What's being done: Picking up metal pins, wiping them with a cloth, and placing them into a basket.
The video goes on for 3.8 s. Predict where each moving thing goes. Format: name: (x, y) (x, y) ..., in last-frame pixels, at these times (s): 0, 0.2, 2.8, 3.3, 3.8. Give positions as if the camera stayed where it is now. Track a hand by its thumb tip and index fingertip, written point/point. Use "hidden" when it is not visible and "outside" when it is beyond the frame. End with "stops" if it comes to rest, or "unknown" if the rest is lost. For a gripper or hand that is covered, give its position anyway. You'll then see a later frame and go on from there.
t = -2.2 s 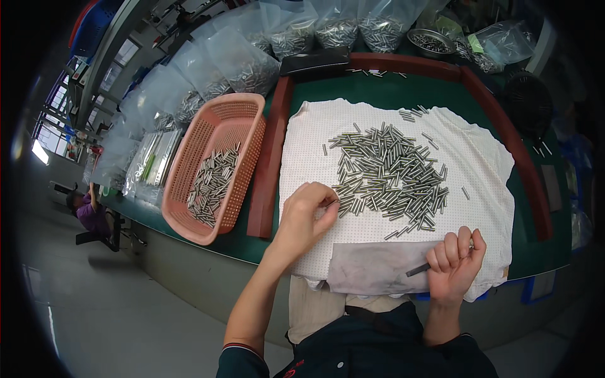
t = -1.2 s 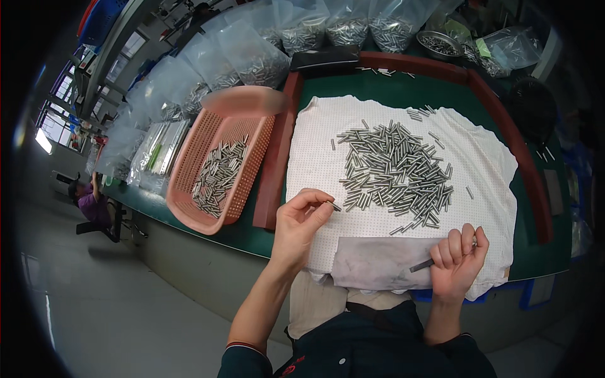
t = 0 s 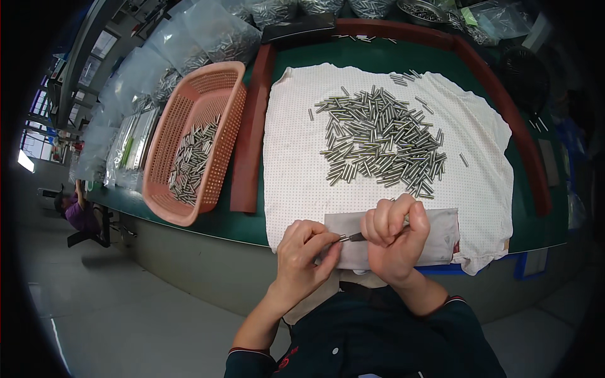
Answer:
dark flat metal scraper tool: (358, 237) (358, 238) (419, 240) stops
left hand: (332, 246)/(332, 239) (333, 246)/(332, 239) (329, 186)/(330, 179) (327, 191)/(330, 181) (327, 187)/(325, 180)
right hand: (412, 201)/(393, 230) (412, 202)/(393, 232) (472, 196)/(463, 223) unknown

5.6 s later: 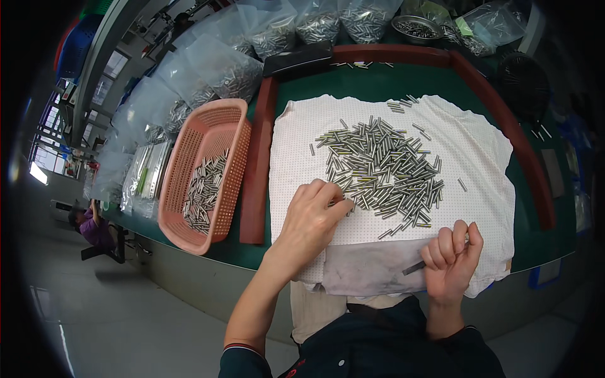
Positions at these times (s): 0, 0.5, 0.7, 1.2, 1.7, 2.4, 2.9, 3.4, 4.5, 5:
dark flat metal scraper tool: hidden hidden hidden (415, 268) (371, 270) (347, 263) (349, 261) (352, 260) hidden (420, 264)
left hand: (335, 214)/(345, 206) (340, 216)/(353, 206) (342, 215)/(349, 206) (344, 217)/(346, 210) (329, 268)/(332, 258) (334, 267)/(332, 259) (334, 266)/(332, 261) (334, 265)/(332, 261) (334, 263)/(334, 259) (330, 260)/(328, 257)

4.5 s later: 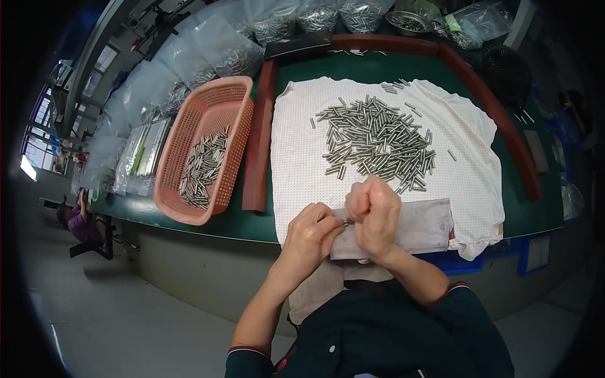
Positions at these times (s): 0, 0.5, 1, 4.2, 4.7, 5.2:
small bunch of metal pins: (345, 223) (339, 221) (316, 203) hidden hidden hidden
left hand: (335, 229)/(336, 224) (332, 227)/(330, 223) (307, 204)/(314, 195) (209, 175)/(206, 163) (335, 185)/(339, 176) (337, 175)/(335, 168)
right hand: (375, 182)/(363, 210) (462, 181)/(457, 206) (462, 181)/(457, 208) (459, 185)/(453, 210) stops

